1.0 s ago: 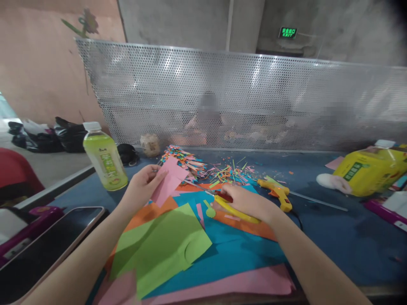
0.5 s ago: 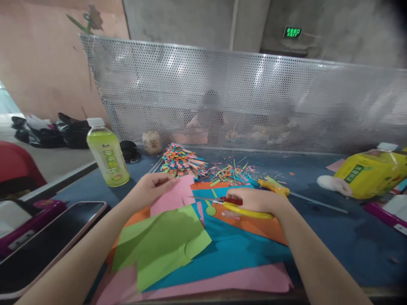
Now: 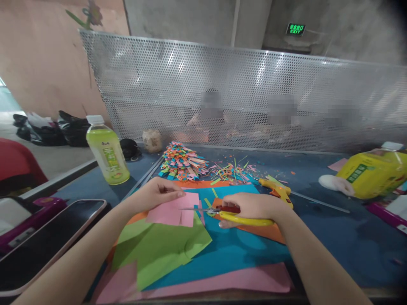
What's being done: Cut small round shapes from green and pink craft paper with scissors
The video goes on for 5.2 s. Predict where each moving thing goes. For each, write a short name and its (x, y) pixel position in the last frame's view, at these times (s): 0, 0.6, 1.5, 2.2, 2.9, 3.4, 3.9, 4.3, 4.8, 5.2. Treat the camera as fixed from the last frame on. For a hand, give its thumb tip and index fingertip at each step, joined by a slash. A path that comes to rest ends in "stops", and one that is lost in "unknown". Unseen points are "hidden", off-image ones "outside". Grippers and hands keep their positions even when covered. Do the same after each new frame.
yellow-handled scissors: (225, 215) (225, 216) (227, 199) (219, 188) (227, 178) (224, 181) (215, 196) stops
small pink paper sheet: (174, 209) (173, 210) (171, 189) (189, 197) (171, 197) (146, 193) stops
small pink paper cutout: hidden hidden hidden (206, 190) (213, 183) (199, 176) (186, 167) (193, 175) (189, 174) (190, 174)
left hand: (184, 195)/(185, 199) (183, 196)/(185, 198) (177, 177)/(172, 186) (190, 184)/(180, 191) (180, 186)/(180, 181) (201, 177)/(198, 181) (187, 169)/(183, 173) (195, 177)/(194, 184) stops
right hand: (221, 226)/(230, 219) (221, 224)/(231, 223) (224, 209)/(236, 206) (203, 194)/(216, 182) (212, 187)/(224, 177) (211, 185)/(223, 179) (203, 200)/(213, 198) (203, 197)/(212, 196) (200, 202)/(213, 201) (200, 200)/(216, 200)

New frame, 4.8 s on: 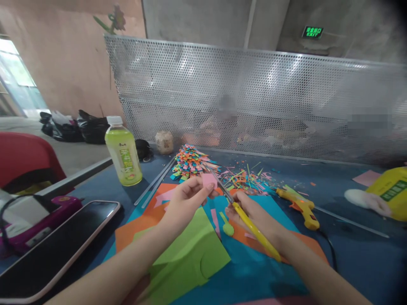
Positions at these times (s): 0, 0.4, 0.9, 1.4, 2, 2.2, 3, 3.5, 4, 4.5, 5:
left hand: (216, 185)/(215, 190) (215, 184)/(214, 190) (210, 180)/(209, 188) (210, 180)/(208, 190) (209, 179)/(207, 187) (207, 177)/(205, 185) (207, 178)/(206, 185) (207, 177)/(205, 181) (207, 177)/(207, 182) (206, 178)/(206, 179) (206, 177)/(207, 178)
right hand: (221, 212)/(234, 211) (221, 210)/(237, 211) (224, 207)/(240, 209) (223, 205)/(241, 210) (225, 203)/(241, 208) (226, 203)/(241, 208) (227, 202)/(242, 209) (226, 204)/(242, 209) (225, 206)/(237, 208) (226, 205)/(238, 208) (227, 205)/(243, 210)

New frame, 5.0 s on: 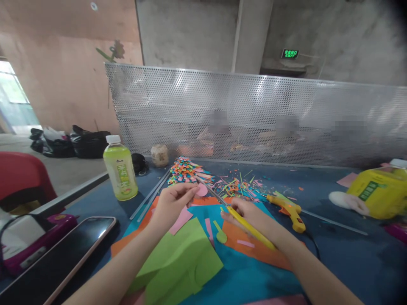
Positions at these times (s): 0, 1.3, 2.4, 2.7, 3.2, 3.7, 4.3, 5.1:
left hand: (199, 189)/(200, 190) (208, 193)/(203, 204) (206, 192)/(203, 203) (205, 192)/(202, 202) (206, 194)/(203, 204) (200, 188)/(200, 196) stops

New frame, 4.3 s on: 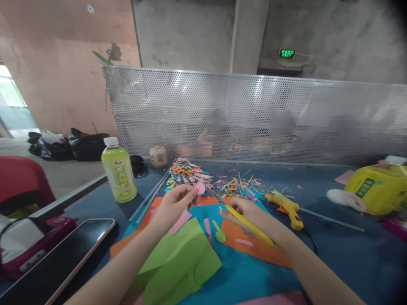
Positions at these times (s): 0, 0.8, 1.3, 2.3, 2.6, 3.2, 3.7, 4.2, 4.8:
yellow-handled scissors: (230, 208) (229, 209) (229, 210) (229, 211) (228, 211) (229, 212) (231, 208) (230, 203) (252, 180)
small pink paper cutout: (200, 188) (199, 189) (201, 190) (198, 193) (200, 194) (198, 195) (200, 196) (222, 203) (244, 180)
curved pink paper scrap: hidden hidden hidden hidden hidden (208, 195) (208, 212) (208, 211) hidden
left hand: (198, 189)/(198, 197) (196, 188)/(197, 196) (197, 189)/(198, 197) (196, 187)/(196, 196) (198, 190)/(198, 197) (196, 189)/(197, 196) (200, 193)/(200, 196) (210, 215)/(210, 203) (221, 193)/(220, 192)
right hand: (220, 211)/(232, 216) (220, 212)/(229, 217) (219, 215)/(228, 215) (220, 215)/(229, 219) (219, 218)/(230, 218) (217, 218)/(231, 221) (220, 210)/(231, 213) (219, 199)/(224, 198) (245, 176)/(245, 174)

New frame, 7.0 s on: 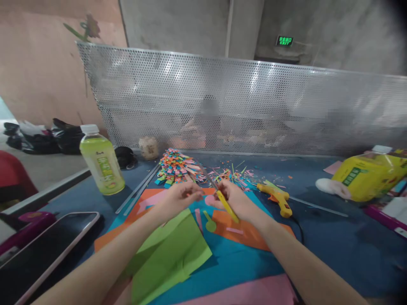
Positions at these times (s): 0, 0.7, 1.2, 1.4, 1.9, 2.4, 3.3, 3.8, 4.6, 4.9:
yellow-handled scissors: (221, 196) (225, 187) (226, 187) (226, 185) (234, 175) (227, 186) (216, 206) stops
small pink paper cutout: (210, 200) (217, 192) (218, 192) (218, 189) (227, 178) (216, 192) (190, 176) (191, 179) (189, 177) (188, 175)
left hand: (200, 194)/(201, 195) (180, 197)/(193, 180) (185, 194)/(199, 181) (181, 192)/(197, 182) (220, 172)/(219, 170) (216, 193)/(212, 196) (188, 182)/(187, 188) (192, 186)/(190, 191) (187, 183)/(187, 188) (185, 182)/(185, 187)
right hand: (207, 203)/(217, 193) (214, 194)/(224, 187) (214, 194)/(225, 187) (215, 192)/(226, 186) (228, 172)/(227, 170) (212, 196)/(224, 185) (199, 210)/(206, 209) (201, 211)/(205, 206) (202, 208)/(209, 211) (201, 208)/(210, 212)

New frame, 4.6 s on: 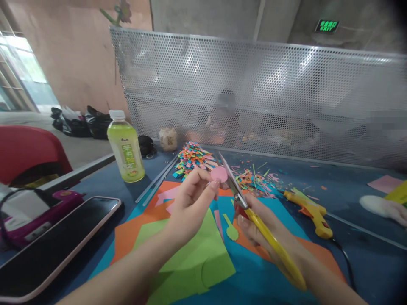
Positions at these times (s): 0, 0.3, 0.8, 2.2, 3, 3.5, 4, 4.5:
small pink paper cutout: (219, 175) (218, 173) (218, 175) (217, 174) (215, 180) stops
right hand: (233, 214)/(237, 217) (231, 214)/(239, 218) (230, 214)/(243, 219) (229, 216)/(242, 220) (227, 220)/(243, 223) (230, 223)/(242, 225) (228, 224)/(243, 225) (226, 223)/(242, 224)

